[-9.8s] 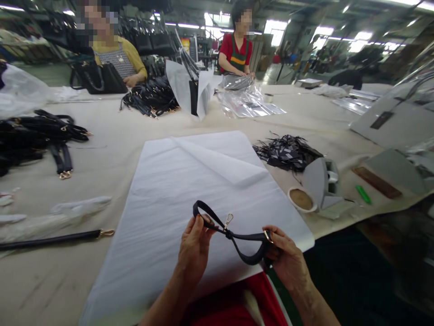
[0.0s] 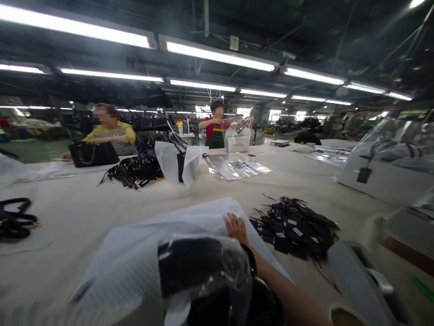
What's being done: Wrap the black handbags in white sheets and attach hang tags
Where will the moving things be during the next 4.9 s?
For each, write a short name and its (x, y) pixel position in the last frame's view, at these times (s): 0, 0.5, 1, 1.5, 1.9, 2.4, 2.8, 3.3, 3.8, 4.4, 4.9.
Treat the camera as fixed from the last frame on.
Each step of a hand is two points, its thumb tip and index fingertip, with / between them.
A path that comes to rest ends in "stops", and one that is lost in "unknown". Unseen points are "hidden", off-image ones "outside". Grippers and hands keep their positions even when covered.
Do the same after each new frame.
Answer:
black handbag with gold emblem: hidden hidden outside outside outside outside outside (179, 303) (185, 293) (182, 296) (183, 292)
white wrapping sheet: (183, 263) (187, 268) outside outside outside outside outside outside outside outside outside
right hand: (228, 231)/(223, 220) (221, 215)/(217, 215) (247, 220)/(244, 218) (303, 269)/(300, 237) outside outside unknown

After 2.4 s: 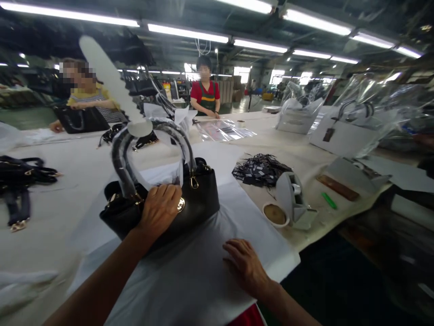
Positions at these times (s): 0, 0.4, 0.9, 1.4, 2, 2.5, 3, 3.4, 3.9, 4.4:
black handbag with gold emblem: (170, 210) (168, 208) (174, 192) (177, 190) (176, 191) (177, 190) (180, 189) (175, 192) (164, 191) hidden
white wrapping sheet: (186, 240) (184, 244) (191, 222) (188, 230) (188, 230) (192, 227) (188, 232) (183, 228) (168, 216) (170, 191)
left hand: (175, 191)/(178, 190) (178, 189)/(179, 190) (170, 178)/(173, 180) (168, 176)/(175, 176) (166, 178)/(176, 177) (166, 178)/(176, 177) (166, 177)/(176, 175) (167, 177)/(174, 175) (157, 168)/(166, 167) unknown
right hand: (226, 258)/(221, 246) (203, 294)/(196, 277) (172, 237)/(167, 225) outside/(188, 317) (200, 317)/(189, 304) (194, 286)/(193, 262) outside/(169, 305) (193, 319)/(172, 310) (178, 178)/(178, 178) (167, 159)/(168, 158)

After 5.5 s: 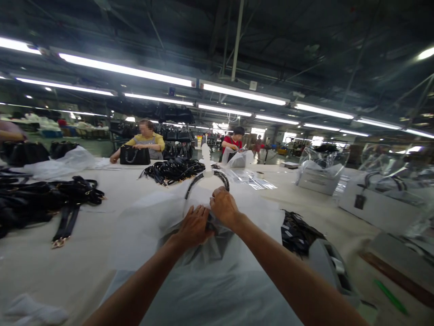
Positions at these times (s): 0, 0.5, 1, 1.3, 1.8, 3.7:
black handbag with gold emblem: (203, 234) (203, 236) (201, 235) (201, 237) (202, 243) (204, 245)
white wrapping sheet: (207, 237) (203, 238) (201, 236) (202, 239) (202, 247) (204, 251)
left hand: (212, 229)/(210, 211) (214, 228)/(211, 216) (209, 220)/(207, 224) (203, 226)/(207, 222) (201, 230)/(200, 230) (200, 239)/(205, 227)
right hand: (212, 198)/(212, 196) (206, 191)/(205, 194) (204, 211)/(204, 215) (206, 219)/(203, 218) (205, 234)/(199, 233) (273, 307)/(275, 308)

